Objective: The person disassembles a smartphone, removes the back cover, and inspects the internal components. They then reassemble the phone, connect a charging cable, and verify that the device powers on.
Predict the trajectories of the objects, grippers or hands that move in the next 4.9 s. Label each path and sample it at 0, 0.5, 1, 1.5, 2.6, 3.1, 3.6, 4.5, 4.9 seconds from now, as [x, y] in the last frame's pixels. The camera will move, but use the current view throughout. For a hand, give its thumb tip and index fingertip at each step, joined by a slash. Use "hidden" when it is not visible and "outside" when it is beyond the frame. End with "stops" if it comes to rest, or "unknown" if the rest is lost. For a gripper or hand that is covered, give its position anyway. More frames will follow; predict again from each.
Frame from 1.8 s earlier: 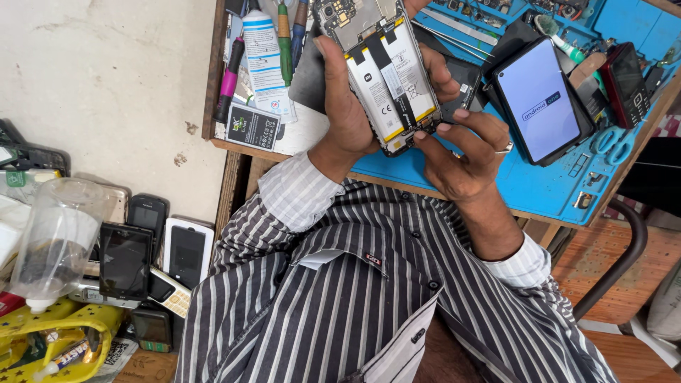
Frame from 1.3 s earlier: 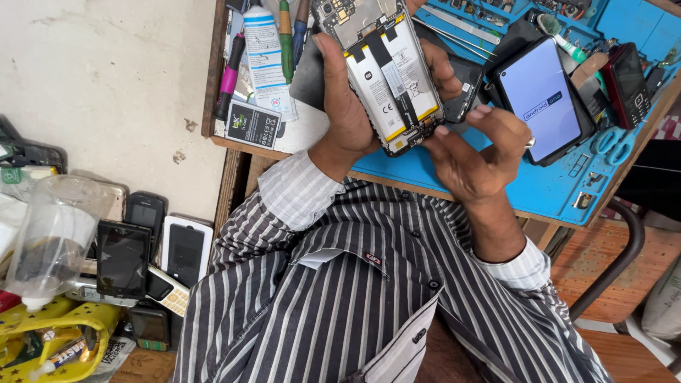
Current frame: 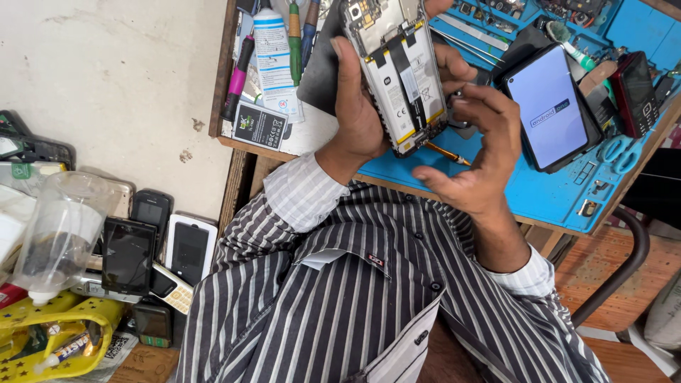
opened smartphone with exposed battery: [396, 70] [431, 74] [477, 69] [448, 85] [428, 90] [450, 102] [448, 103] [403, 85] [402, 89]
left hand: [332, 49]/[437, 10] [391, 99]/[461, 27] [290, 30]/outside [416, 130]/[381, 35] [428, 137]/[415, 41] [412, 93]/[426, 76] [410, 92]/[416, 93] [384, 71]/[416, 58] [374, 69]/[405, 56]
right hand: [413, 171]/[462, 108] [416, 150]/[471, 58] [479, 128]/[517, 56] [457, 160]/[461, 79] [434, 169]/[426, 91] [524, 132]/[428, 104] [519, 124]/[426, 101] [428, 136]/[449, 73] [459, 121]/[446, 96]

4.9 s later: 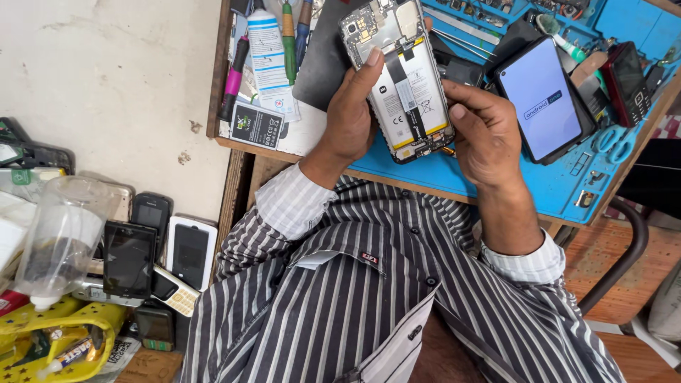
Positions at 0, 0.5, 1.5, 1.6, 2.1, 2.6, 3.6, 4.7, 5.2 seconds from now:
opened smartphone with exposed battery: [398, 80] [399, 81] [400, 82] [401, 79] [410, 75] [487, 86] [444, 108] [353, 325] [326, 285]
left hand: [370, 61]/[400, 48] [372, 64]/[404, 52] [350, 55]/[413, 33] [356, 60]/[413, 37] [419, 98]/[430, 80] [402, 117]/[372, 33] [438, 111]/[433, 72] [314, 243]/[347, 219] [320, 247]/[333, 229]
right hand: [455, 110]/[441, 86] [455, 111]/[442, 89] [451, 112]/[441, 89] [452, 113]/[442, 91] [410, 142]/[448, 49] [509, 133]/[467, 67] [450, 136]/[447, 112] [378, 322]/[350, 300] [374, 313]/[343, 278]

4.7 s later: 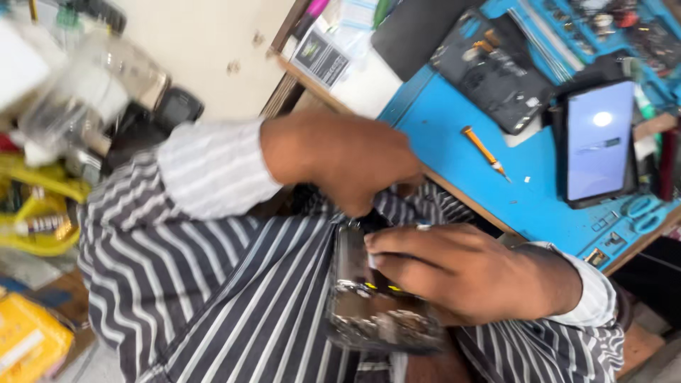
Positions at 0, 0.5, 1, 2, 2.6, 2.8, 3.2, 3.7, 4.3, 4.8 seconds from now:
opened smartphone with exposed battery: [378, 293] [374, 241] [422, 163] stops
left hand: [360, 202]/[398, 191] [369, 205]/[386, 194] [398, 153]/[425, 124] outside outside outside outside outside [561, 133]/[593, 110] [549, 145]/[579, 123]
right hand: [408, 294]/[389, 262] [412, 281]/[388, 239] [604, 190]/[613, 170] [659, 210]/[655, 190] [660, 205]/[646, 195] [653, 204]/[636, 195] [665, 206]/[644, 205] outside outside outside

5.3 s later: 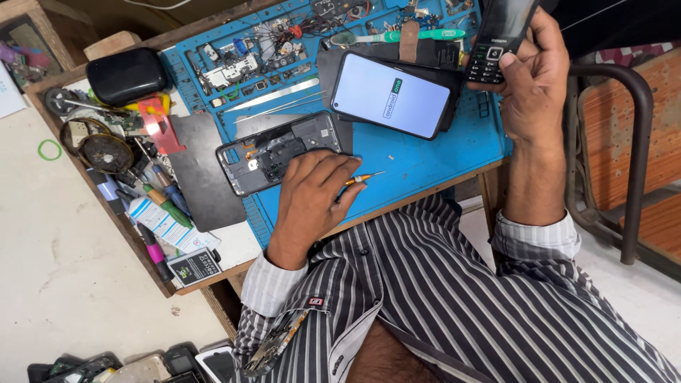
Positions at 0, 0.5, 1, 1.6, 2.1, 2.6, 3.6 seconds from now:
left hand: [363, 187]/[357, 159] [364, 188]/[359, 160] [361, 185]/[358, 162] [361, 184]/[360, 168] [357, 181]/[354, 176] [354, 174]/[356, 164] [361, 177]/[358, 160]
right hand: [507, 52]/[520, 1] [506, 54]/[520, 10] [501, 59]/[516, 7] [511, 68]/[517, 13] [513, 73]/[519, 19] [512, 76]/[515, 22] [517, 63]/[518, 15]

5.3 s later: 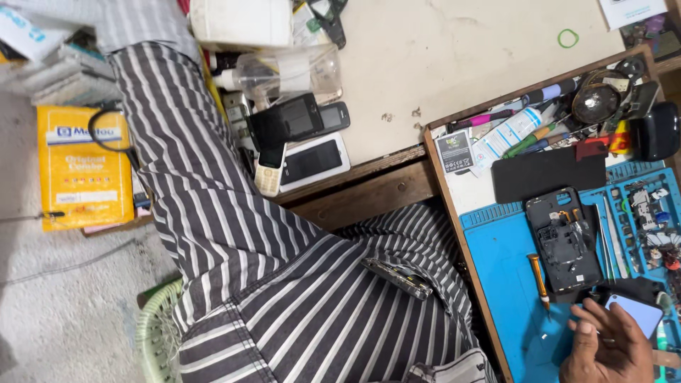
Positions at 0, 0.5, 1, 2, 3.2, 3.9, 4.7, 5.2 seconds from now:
smartphone with lit Android One screen: [636, 316] [636, 316] [636, 316] [636, 316] [664, 349] outside [670, 341] outside
right hand: [585, 327]/[609, 319] [601, 330]/[622, 325] [639, 361]/[661, 356] [648, 354]/outside [654, 371]/outside outside [646, 343]/outside outside

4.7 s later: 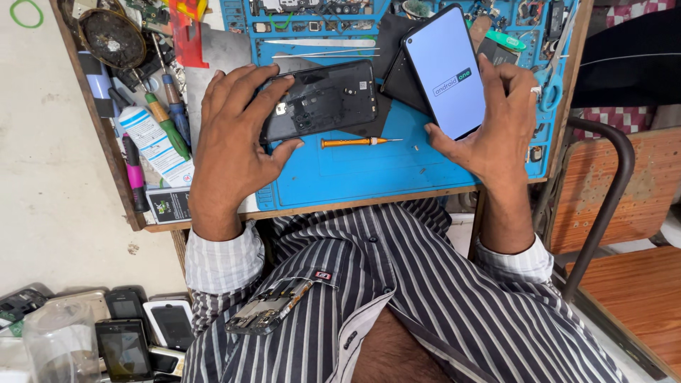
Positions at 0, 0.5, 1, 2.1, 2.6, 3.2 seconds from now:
smartphone with lit Android One screen: [448, 74] [526, 69] [435, 99] [453, 90] stops
left hand: [299, 149]/[289, 81] [305, 151]/[294, 84] [324, 155]/[318, 103] [343, 167]/[352, 144] [343, 175]/[339, 152] [330, 169]/[326, 149]
right hand: [428, 127]/[483, 65] [490, 126]/[529, 60] [443, 144]/[463, 81] [452, 214]/[455, 206] [425, 222]/[418, 214] [445, 228]/[444, 224]

